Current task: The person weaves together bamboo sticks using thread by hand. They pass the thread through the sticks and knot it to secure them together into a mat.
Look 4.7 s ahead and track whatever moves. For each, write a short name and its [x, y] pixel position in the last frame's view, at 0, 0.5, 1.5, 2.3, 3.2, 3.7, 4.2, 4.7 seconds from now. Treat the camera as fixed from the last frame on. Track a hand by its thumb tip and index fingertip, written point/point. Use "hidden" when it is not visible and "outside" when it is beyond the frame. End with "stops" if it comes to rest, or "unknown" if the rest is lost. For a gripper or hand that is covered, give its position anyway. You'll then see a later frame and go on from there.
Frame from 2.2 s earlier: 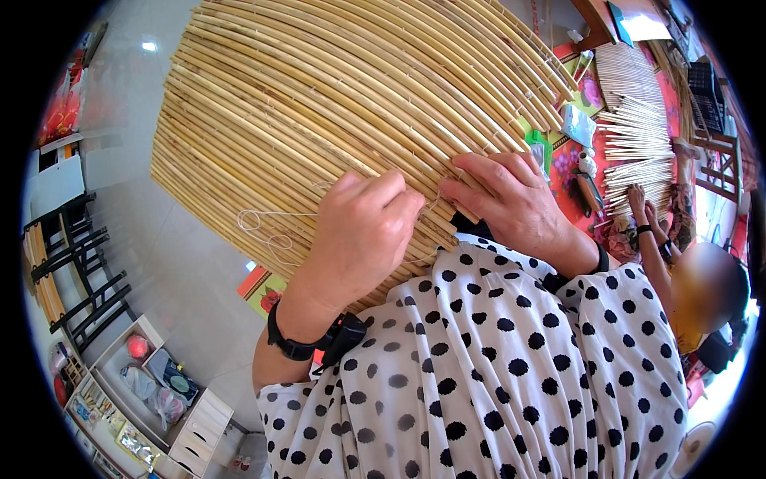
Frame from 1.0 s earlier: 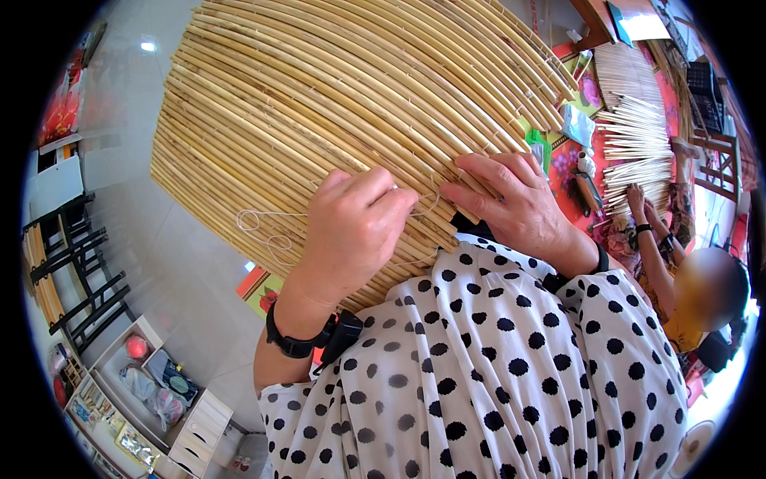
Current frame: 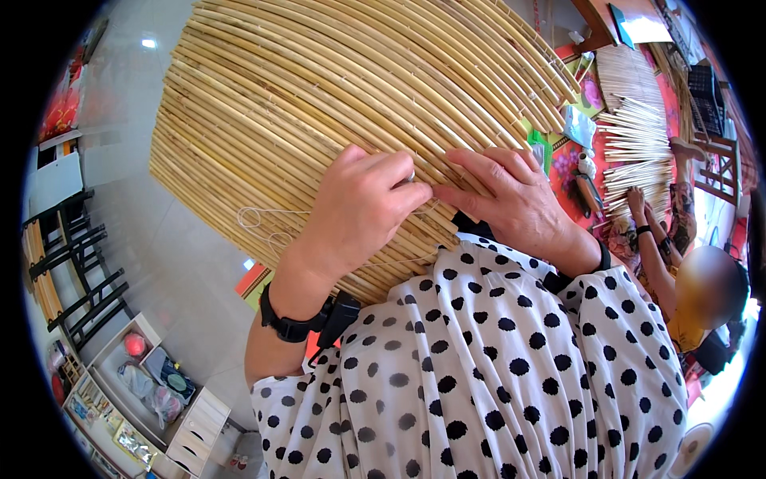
left hand: [412, 202]/[418, 195] [407, 208]/[414, 198] [412, 212]/[417, 204] [410, 212]/[415, 200] [417, 210]/[423, 200] [414, 223]/[419, 216] [419, 211]/[421, 204] [413, 217]/[412, 208]
right hand: [479, 208]/[440, 192] [479, 208]/[440, 190] [476, 206]/[441, 187] [476, 205]/[440, 187] [476, 205]/[440, 185] [489, 213]/[447, 192] [478, 226]/[449, 191] [468, 224]/[448, 191]

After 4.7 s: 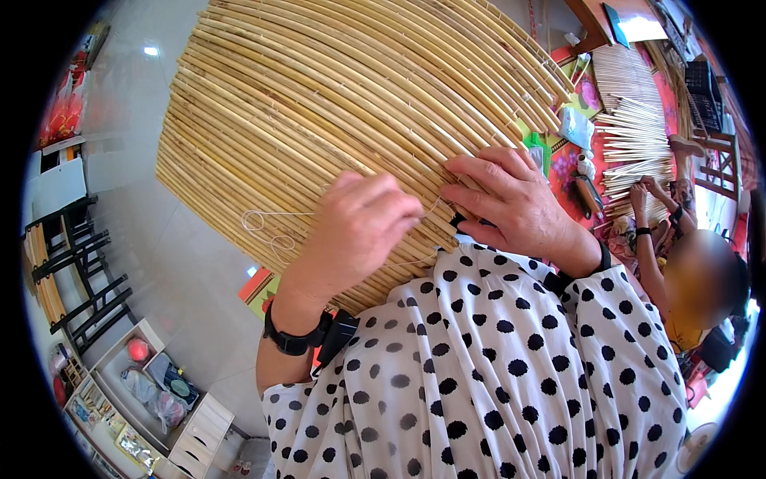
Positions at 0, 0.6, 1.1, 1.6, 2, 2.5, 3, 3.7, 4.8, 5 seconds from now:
left hand: [412, 218]/[411, 209] [400, 212]/[406, 194] [436, 210]/[435, 202] [427, 209]/[425, 203] [417, 216]/[415, 200] [414, 214]/[417, 201] [416, 232]/[414, 227] [427, 229]/[428, 215] [444, 203]/[439, 196] [444, 209]/[437, 203]
right hand: [467, 224]/[446, 192] [453, 220]/[448, 203] [444, 212]/[449, 200] [449, 207]/[443, 192] [440, 206]/[439, 198] [444, 205]/[444, 199] [447, 199]/[446, 193] [451, 201]/[448, 193] stops

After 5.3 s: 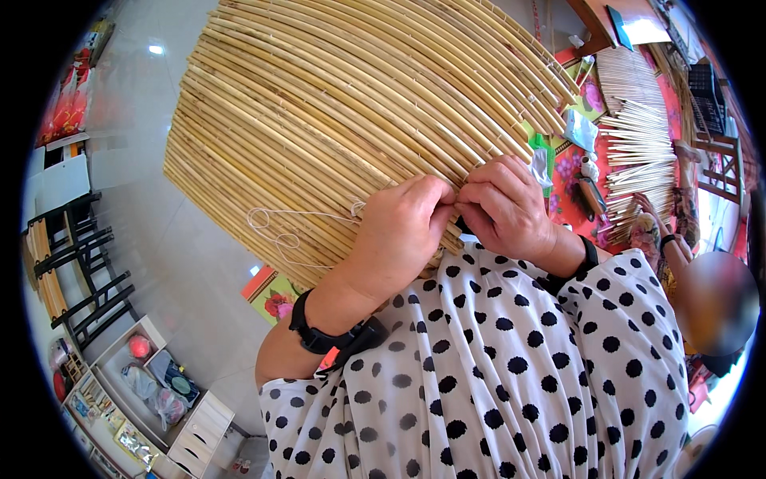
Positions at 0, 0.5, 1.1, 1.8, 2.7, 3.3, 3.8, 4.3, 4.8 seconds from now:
left hand: [450, 208]/[446, 200] [448, 208]/[447, 197] [438, 204]/[431, 197] [443, 206]/[434, 197] [443, 203]/[435, 195] [441, 206]/[446, 197] [431, 208]/[438, 202] [432, 209]/[433, 202] [435, 210]/[433, 198]
right hand: [459, 203]/[462, 195] [452, 224]/[456, 215] [465, 206]/[463, 188] [470, 205]/[466, 193] [471, 205]/[468, 197] [458, 208]/[453, 196] [452, 208]/[450, 197] stops

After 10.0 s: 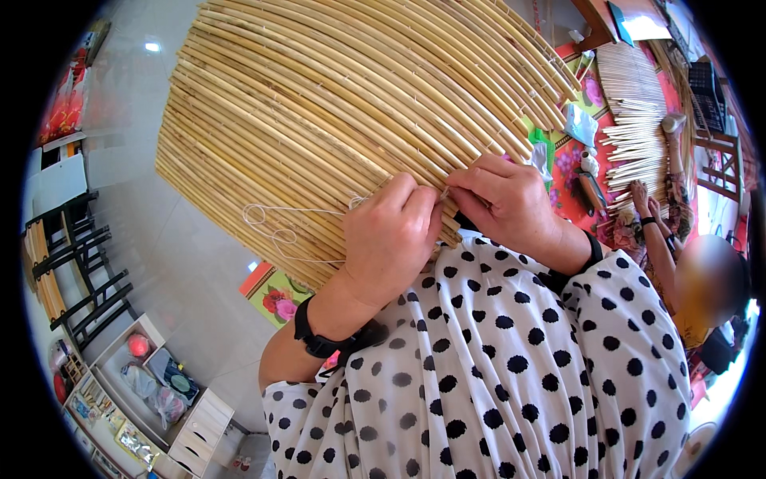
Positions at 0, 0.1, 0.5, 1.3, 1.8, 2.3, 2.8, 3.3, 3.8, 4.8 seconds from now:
left hand: [435, 207]/[426, 208] [432, 207]/[426, 205] [436, 208]/[430, 205] [437, 213]/[432, 200] [414, 210]/[411, 207] [432, 211]/[436, 195] [429, 218]/[431, 206] [420, 213]/[426, 204] stops
right hand: [455, 190]/[450, 183] [455, 191]/[450, 184] [455, 192]/[452, 184] [455, 192]/[451, 183] [455, 193]/[452, 185] [458, 218]/[455, 213] [454, 203]/[448, 190] [451, 201]/[451, 194] stops

